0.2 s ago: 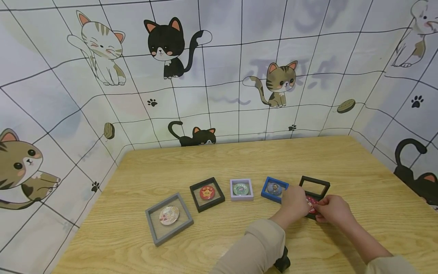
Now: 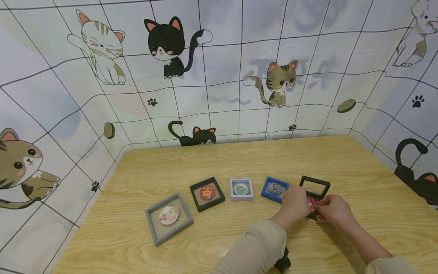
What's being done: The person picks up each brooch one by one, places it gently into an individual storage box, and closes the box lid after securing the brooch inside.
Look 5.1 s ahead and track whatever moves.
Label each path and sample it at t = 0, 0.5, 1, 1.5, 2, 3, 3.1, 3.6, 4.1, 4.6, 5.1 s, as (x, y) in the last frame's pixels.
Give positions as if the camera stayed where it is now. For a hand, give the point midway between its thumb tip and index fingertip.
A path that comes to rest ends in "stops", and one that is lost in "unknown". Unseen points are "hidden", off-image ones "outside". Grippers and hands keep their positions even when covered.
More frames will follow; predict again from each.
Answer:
left hand: (309, 206) (309, 206) (304, 194) (308, 188) (307, 188) (309, 193) (309, 194) (307, 203) (311, 204) stops
right hand: (321, 209) (320, 210) (322, 213) (321, 221) stops

